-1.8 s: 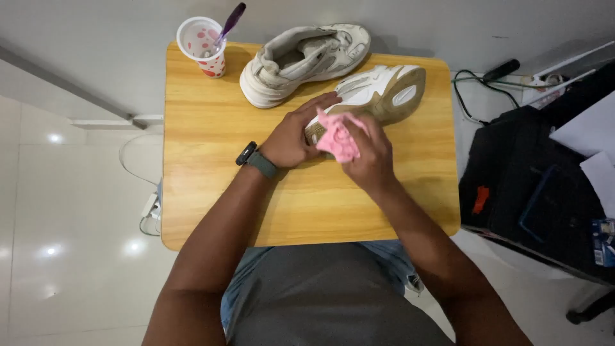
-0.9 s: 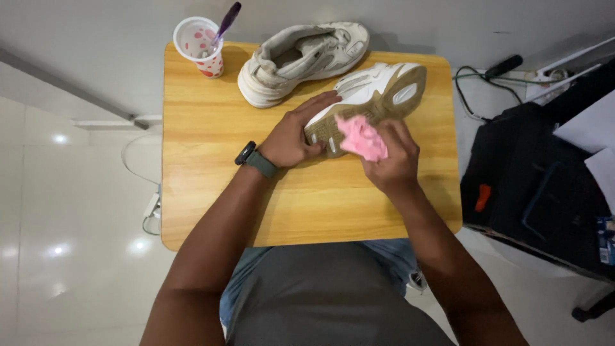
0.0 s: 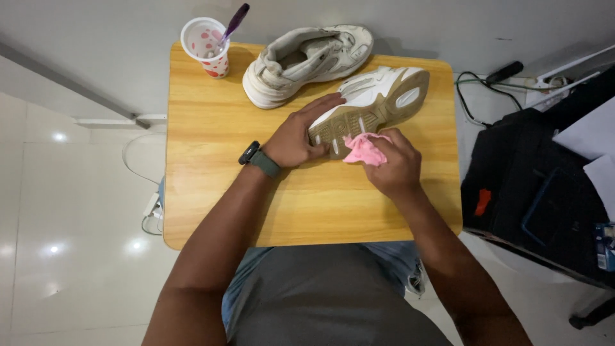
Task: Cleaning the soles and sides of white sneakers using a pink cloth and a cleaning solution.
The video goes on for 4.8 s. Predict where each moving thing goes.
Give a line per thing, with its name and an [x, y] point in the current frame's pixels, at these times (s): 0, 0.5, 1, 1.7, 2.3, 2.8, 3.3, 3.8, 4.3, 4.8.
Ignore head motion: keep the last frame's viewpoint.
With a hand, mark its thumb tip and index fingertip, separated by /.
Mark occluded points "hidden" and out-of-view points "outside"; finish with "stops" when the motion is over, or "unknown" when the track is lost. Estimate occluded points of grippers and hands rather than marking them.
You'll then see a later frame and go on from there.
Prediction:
pink cloth: [365, 149] [353, 153] [333, 152] [315, 163] [370, 133] [346, 145] [383, 126] [377, 137] [359, 148] [416, 102]
left hand: [326, 147]/[345, 101] [327, 148]/[344, 101] [319, 120]/[342, 101] [324, 112]/[343, 100] [343, 143]/[344, 99] stops
right hand: [365, 153]/[368, 140] [355, 151]/[357, 142] [339, 153]/[335, 139] [327, 168]/[316, 150] [365, 134]/[374, 125] [351, 145]/[347, 131] [379, 123]/[385, 113] [362, 124]/[362, 118] [352, 156]/[355, 137] [420, 107]/[426, 89]

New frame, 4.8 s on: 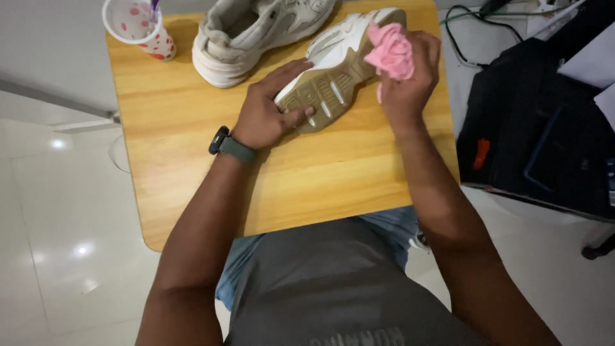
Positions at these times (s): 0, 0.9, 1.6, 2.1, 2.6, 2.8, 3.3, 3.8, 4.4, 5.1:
pink cloth: [391, 52] [385, 54] [407, 37] [410, 31] [411, 33] [414, 32] stops
left hand: [312, 109]/[310, 65] [313, 109]/[309, 67] [312, 111]/[302, 60] [310, 102]/[298, 62] [297, 86]/[284, 61] [270, 71]/[275, 61] [293, 83]/[284, 64] [307, 106]/[286, 65] [314, 134]/[293, 67] [278, 112]/[298, 98]
right hand: [397, 57]/[399, 34] [388, 45]/[381, 44] [394, 39]/[421, 20] [387, 36]/[429, 15] [391, 35]/[414, 30] [394, 34]/[414, 28] [392, 34]/[419, 21] [396, 35]/[415, 31] [398, 34]/[415, 37] [396, 32]/[422, 22]

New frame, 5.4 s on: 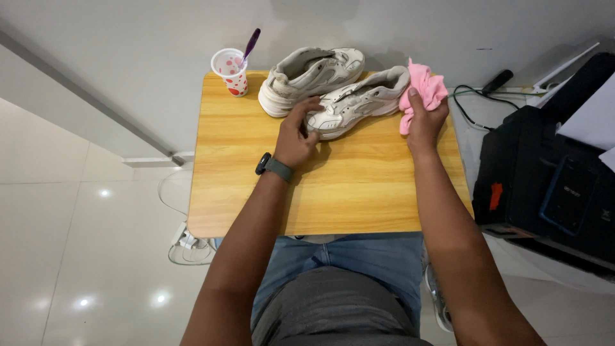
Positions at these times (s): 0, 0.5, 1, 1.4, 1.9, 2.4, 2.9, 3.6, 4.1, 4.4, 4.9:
pink cloth: [425, 87] [425, 88] [411, 94] [401, 99] [390, 102] [366, 122] [362, 124] [387, 106] [363, 125] [395, 100] [366, 117]
white sneaker: [361, 101] [361, 102] [362, 100] [361, 101] [362, 99] [368, 95] [372, 94] [368, 96] stops
left hand: [315, 133]/[323, 111] [320, 126]/[323, 110] [346, 137]/[322, 95] [344, 141]/[328, 102] [346, 131]/[338, 104] [348, 129]/[342, 102] [353, 130]/[346, 100] [348, 119]/[342, 102] stops
right hand: [410, 89]/[430, 83] [411, 86]/[429, 81] [395, 104]/[416, 91] [393, 106]/[407, 92] [382, 109]/[391, 99] [361, 126]/[365, 109] [362, 124]/[359, 105] [376, 103]/[390, 90] [369, 117]/[376, 97] [388, 104]/[396, 89] [360, 106]/[360, 100]

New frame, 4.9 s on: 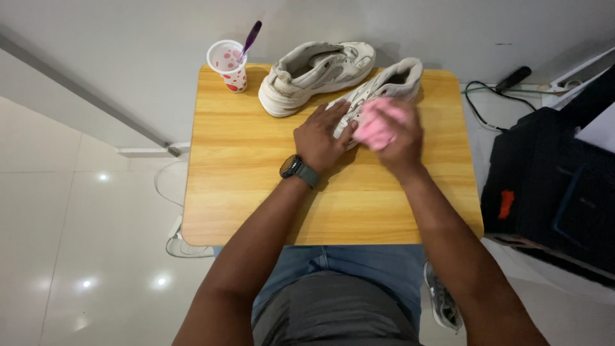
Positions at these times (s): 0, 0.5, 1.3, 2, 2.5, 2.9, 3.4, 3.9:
pink cloth: [377, 123] [363, 133] [365, 132] [407, 102] [396, 111] [394, 110] [375, 127] [365, 133]
right hand: [370, 111]/[370, 104] [356, 143]/[352, 122] [358, 120]/[352, 126] [403, 106]/[405, 89] [387, 119]/[389, 97] [384, 109]/[389, 96] [360, 125]/[361, 109] [358, 140]/[355, 122]

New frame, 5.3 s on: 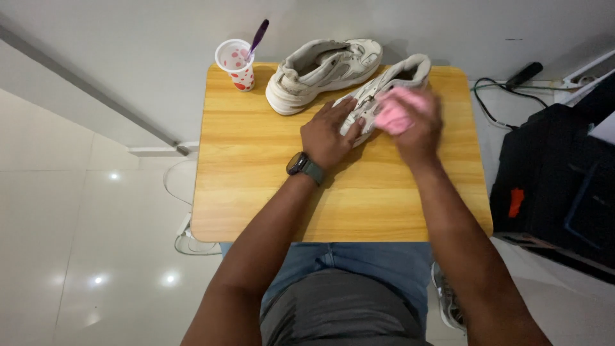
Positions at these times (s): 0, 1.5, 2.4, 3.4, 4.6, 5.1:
pink cloth: [398, 111] [413, 102] [415, 101] [389, 117] [415, 97] [409, 100]
right hand: [393, 104]/[392, 93] [408, 98]/[411, 94] [395, 107]/[397, 100] [392, 114]/[391, 100] [410, 97]/[414, 88] [406, 100]/[408, 94]

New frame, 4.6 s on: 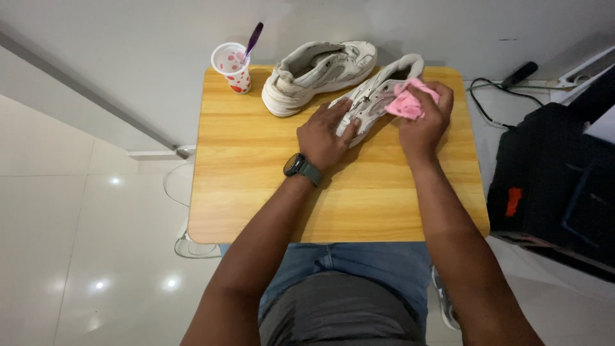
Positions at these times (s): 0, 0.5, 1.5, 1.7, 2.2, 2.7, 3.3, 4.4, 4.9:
pink cloth: [409, 99] [403, 101] [388, 114] [383, 117] [399, 106] [397, 107] [377, 122] [411, 99] [396, 108]
right hand: [404, 98]/[408, 90] [400, 102]/[401, 95] [385, 116]/[380, 103] [380, 110]/[380, 104] [395, 106]/[394, 95] [397, 111]/[396, 93] [375, 122]/[372, 110] [406, 102]/[413, 90] [393, 111]/[392, 94]

